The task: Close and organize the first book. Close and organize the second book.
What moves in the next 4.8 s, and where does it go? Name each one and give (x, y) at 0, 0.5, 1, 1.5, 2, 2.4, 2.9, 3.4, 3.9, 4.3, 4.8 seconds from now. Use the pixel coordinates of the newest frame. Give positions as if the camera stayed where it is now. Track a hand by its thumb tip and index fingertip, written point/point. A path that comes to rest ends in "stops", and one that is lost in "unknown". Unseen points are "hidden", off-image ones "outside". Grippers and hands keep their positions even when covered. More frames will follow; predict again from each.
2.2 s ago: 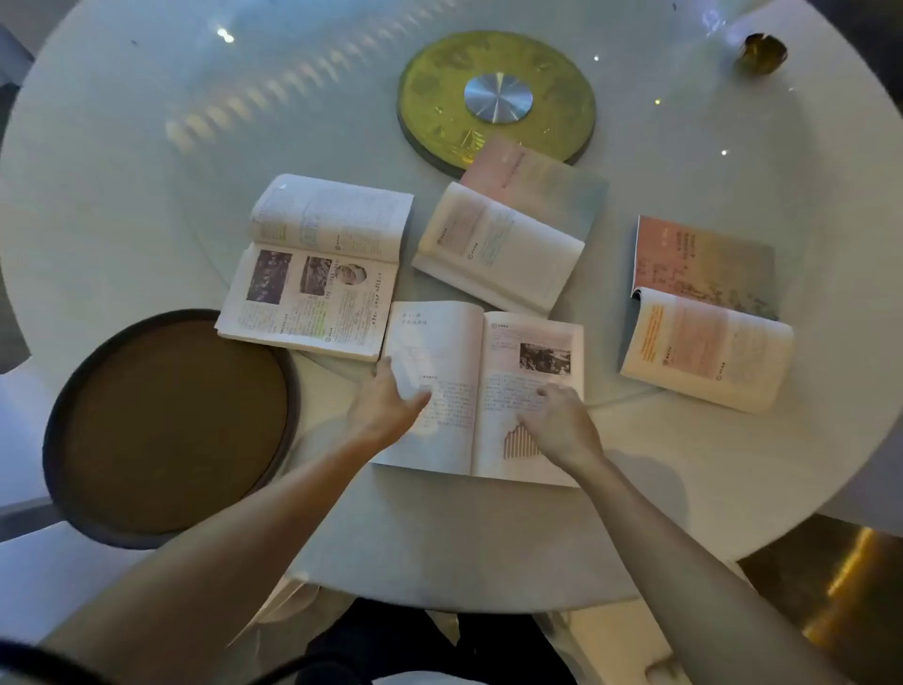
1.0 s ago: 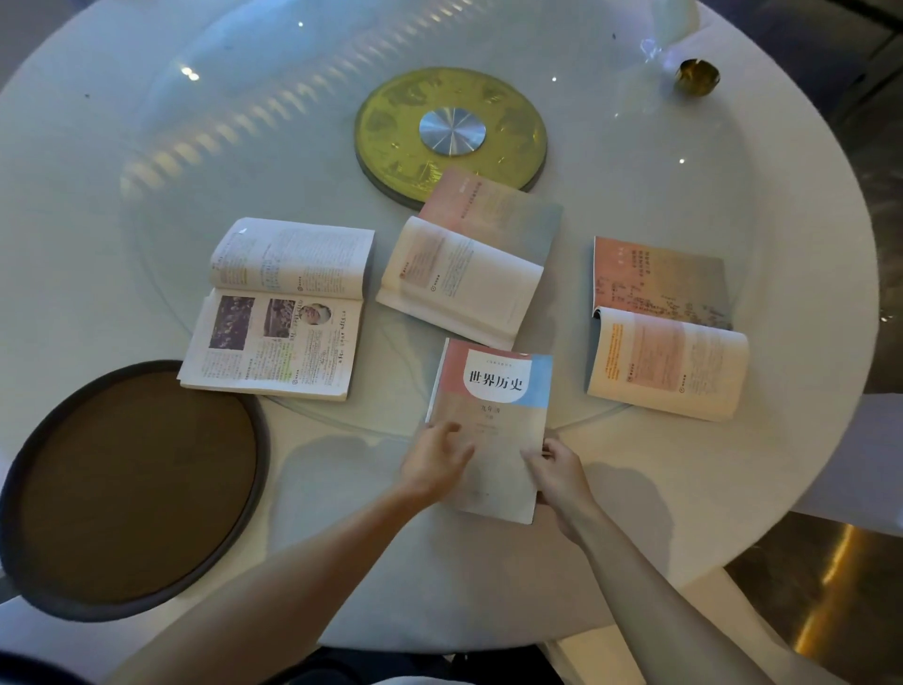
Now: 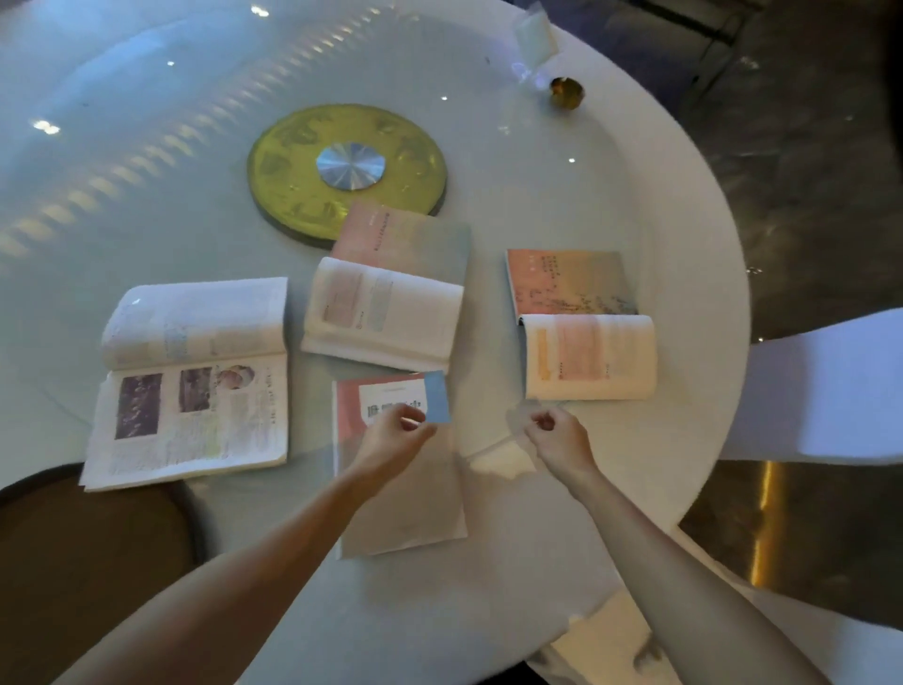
Chinese history book with horse chariot cover: (581, 323) (595, 318) (587, 340) (569, 340) (553, 339) (554, 344) (560, 396) (457, 414) (404, 467) (402, 467) (386, 458)
left hand: (431, 423)/(423, 420) (549, 352)/(528, 349) (528, 370)/(525, 372) (494, 324)/(513, 346) (539, 381)/(539, 390) (534, 362)/(522, 367) (521, 387)/(512, 383) (405, 416)/(403, 408) (342, 480)/(344, 470) (336, 472)/(344, 464) (331, 425)/(317, 416)
right hand: (525, 423)/(527, 423) (642, 359)/(651, 353) (657, 388)/(652, 383) (640, 324)/(636, 324) (576, 322)/(573, 301) (606, 348)/(611, 336) (606, 409)/(599, 412) (509, 402)/(500, 405) (455, 452)/(450, 453) (455, 441)/(452, 453) (441, 402)/(442, 409)

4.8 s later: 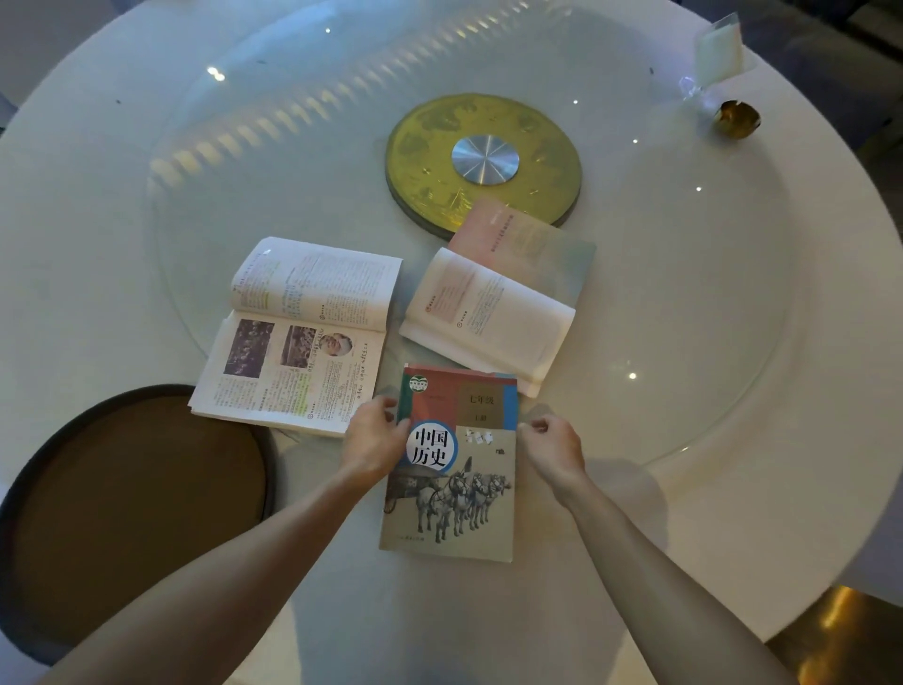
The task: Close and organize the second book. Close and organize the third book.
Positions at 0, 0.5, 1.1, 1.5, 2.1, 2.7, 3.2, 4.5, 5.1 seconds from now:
Chinese history book with golden cover: (501, 295) (506, 293) (517, 286) (534, 326) (548, 321) (541, 332) (588, 342) (450, 470) (452, 464)
left hand: (411, 418)/(398, 405) (442, 283)/(418, 280) (450, 274)/(442, 275) (469, 326)/(458, 322) (506, 312)/(506, 336) (540, 354)/(533, 359) (563, 338)/(552, 330) (395, 476)/(400, 463) (407, 466)/(411, 454)
right hand: (523, 426)/(521, 432) (547, 347)/(542, 356) (577, 318)/(579, 313) (604, 370)/(606, 355) (626, 330)/(609, 329) (600, 315)/(605, 308) (635, 370)/(635, 376) (504, 485)/(505, 483) (509, 471)/(507, 484)

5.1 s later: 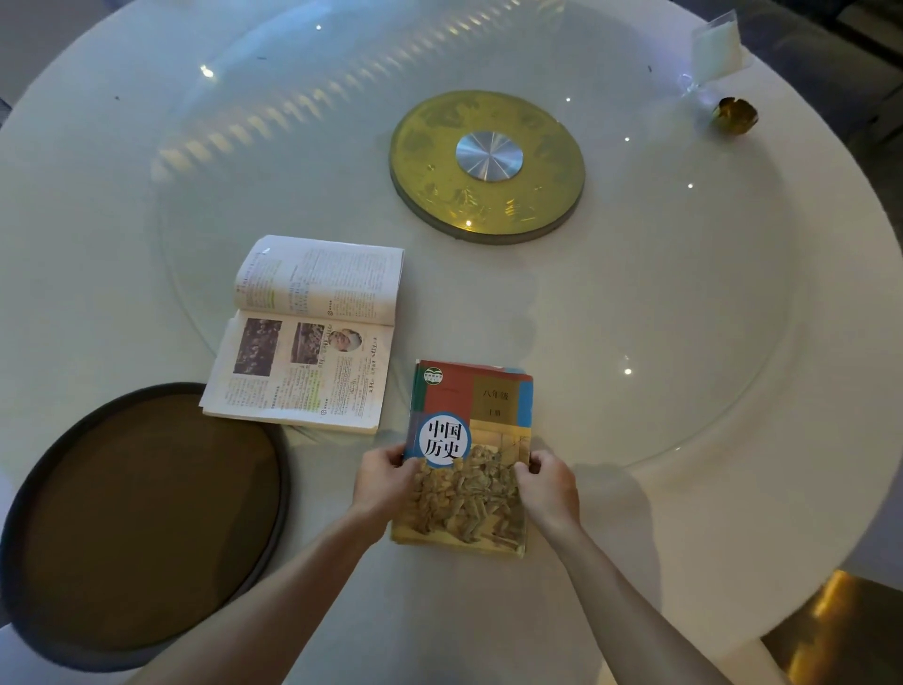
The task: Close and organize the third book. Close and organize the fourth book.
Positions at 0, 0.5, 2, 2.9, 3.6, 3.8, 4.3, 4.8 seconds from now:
Chinese history book with golden cover: (466, 458) (481, 395) (483, 384) stops
world history book with battleship cover: (308, 332) (308, 332) (317, 340) (321, 387) (318, 362) (320, 362) (327, 369) (334, 375)
left hand: (422, 460)/(425, 448) (439, 399)/(446, 387) (239, 388)/(226, 375) (248, 457)/(255, 458) (216, 354)/(246, 370) (242, 357)/(255, 368) (258, 371)/(247, 376) (260, 350)/(258, 356)
right hand: (522, 463)/(521, 477) (536, 396)/(532, 399) (379, 398)/(382, 404) (409, 431)/(409, 409) (385, 298)/(372, 321) (372, 310)/(369, 323) (384, 340)/(396, 336) (410, 353)/(406, 357)

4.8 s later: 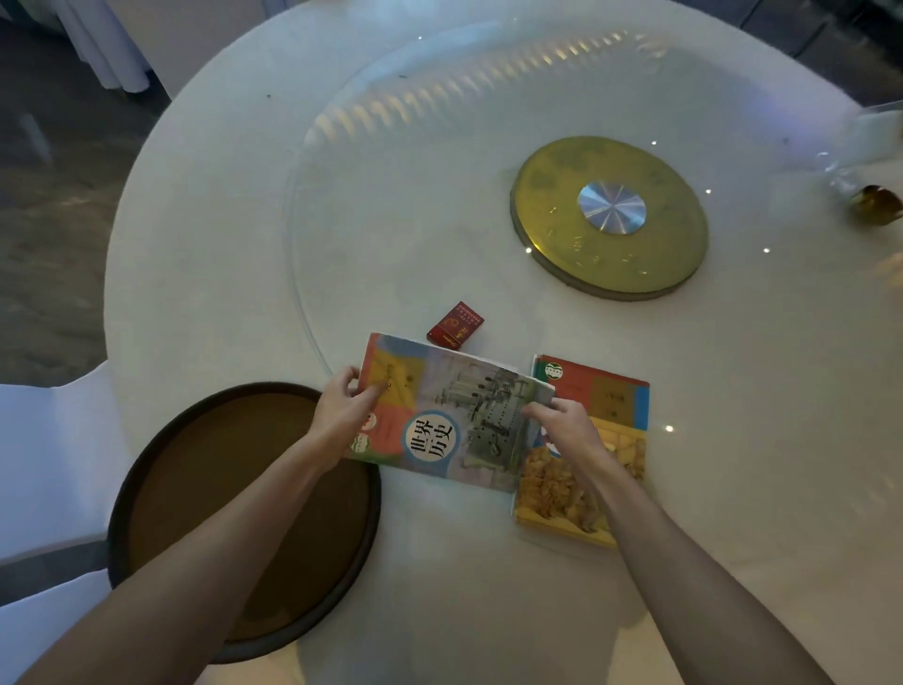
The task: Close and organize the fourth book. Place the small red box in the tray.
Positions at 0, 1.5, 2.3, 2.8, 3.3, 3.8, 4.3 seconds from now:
world history book with battleship cover: (447, 412) (592, 453) (591, 453) (587, 452) (587, 439) stops
small red box: (456, 326) (456, 326) (456, 326) (456, 326) (455, 328) (450, 343) (348, 397)
left hand: (387, 376)/(382, 381) (543, 455)/(535, 428) (545, 452)/(541, 435) (513, 406)/(502, 396) (443, 329)/(428, 316) (436, 349)/(432, 350) (344, 416)/(336, 415)
right hand: (528, 407)/(522, 409) (645, 477)/(647, 493) (649, 478)/(626, 487) (642, 459)/(652, 448) (507, 349)/(505, 346) (463, 355)/(461, 363) (368, 402)/(369, 402)

